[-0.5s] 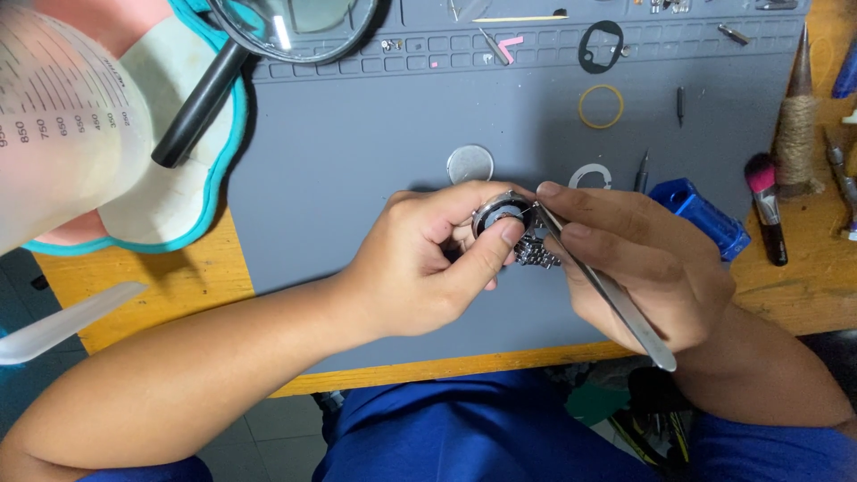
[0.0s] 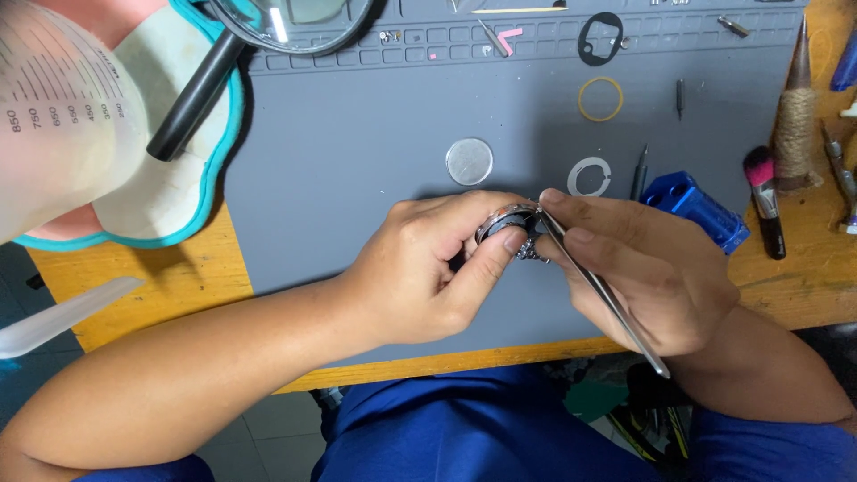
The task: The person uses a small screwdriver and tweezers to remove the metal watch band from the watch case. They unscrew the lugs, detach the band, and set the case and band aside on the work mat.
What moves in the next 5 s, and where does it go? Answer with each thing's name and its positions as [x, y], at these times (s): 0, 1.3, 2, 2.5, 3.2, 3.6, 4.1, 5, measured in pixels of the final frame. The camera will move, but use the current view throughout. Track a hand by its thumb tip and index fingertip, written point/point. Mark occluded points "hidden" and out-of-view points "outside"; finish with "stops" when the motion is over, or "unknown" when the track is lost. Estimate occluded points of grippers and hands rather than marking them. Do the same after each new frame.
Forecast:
silver watch case: [505, 228] [497, 187] [540, 198] [519, 238] [470, 243] [467, 230] [471, 222] [470, 216]
metal tweezers: [605, 295] [778, 103] [674, 141] stops
dark grey precision screwdriver: [639, 177] [639, 177] [681, 252] [589, 271] [544, 251] [541, 241] [541, 235] [538, 231]
black watch dial with movement: [506, 230] [497, 188] [540, 200] [519, 240] [470, 245] [467, 232] [471, 225] [470, 218]
left hand: [512, 233]/[528, 226] [503, 192]/[523, 196] [552, 209]/[565, 193] [528, 244]/[551, 220] [481, 241]/[505, 224] [478, 229]/[497, 210] [483, 220]/[498, 203] [486, 214]/[498, 200]
right hand: [538, 239]/[572, 235] [749, 127]/[779, 184] [658, 274]/[672, 233] [581, 267]/[554, 226] [575, 276]/[545, 227] [578, 271]/[547, 225] [571, 266]/[535, 223] [562, 255]/[536, 213]

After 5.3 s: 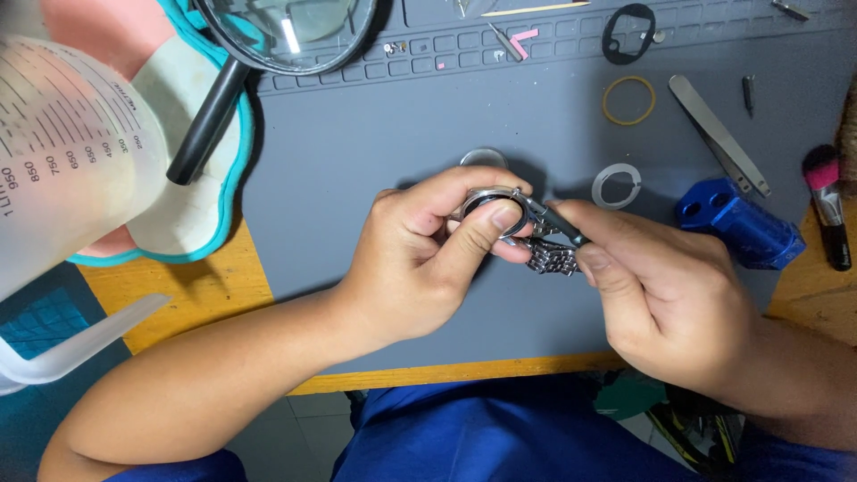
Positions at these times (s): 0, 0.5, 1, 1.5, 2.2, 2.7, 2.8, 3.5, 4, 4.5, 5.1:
silver watch case: [493, 212] [513, 220] [538, 247] [538, 241] [516, 224] [512, 179] [520, 183] [545, 203] [560, 236] [496, 164] [462, 183]
dark grey precision screwdriver: [566, 229] [657, 196] [667, 217] [654, 205] [634, 168] [721, 131] [742, 150] [625, 177] [610, 222] [670, 180] [745, 110]
black watch dial with movement: [493, 214] [513, 222] [538, 248] [539, 243] [516, 224] [512, 179] [520, 183] [554, 203] [569, 236] [616, 192] [665, 148]
thin watch crown stem: hidden [540, 192] [568, 232] [583, 222] hidden hidden hidden hidden hidden [565, 163] [565, 163]
blue metal holder block: [739, 224] [739, 224] [739, 224] [739, 224] [784, 198] [792, 199] [794, 199] [813, 201] [813, 201] [813, 201] hidden
left hand: [510, 211]/[525, 197] [527, 220]/[541, 200] [557, 263]/[562, 235] [532, 270]/[578, 213] [499, 249]/[541, 195] [495, 211]/[517, 126] [509, 229]/[523, 129] [547, 245]/[551, 151] [561, 257]/[583, 189] [463, 167]/[504, 125] [453, 176]/[487, 158]
right hand: [592, 249]/[564, 208] [643, 209]/[625, 162] [607, 225]/[601, 220] [603, 219]/[600, 207] [613, 165]/[609, 156] [698, 162]/[723, 148] [684, 175]/[650, 187] [577, 233]/[570, 184] [603, 244]/[561, 197] [630, 203]/[612, 159] [672, 146]/[669, 109]

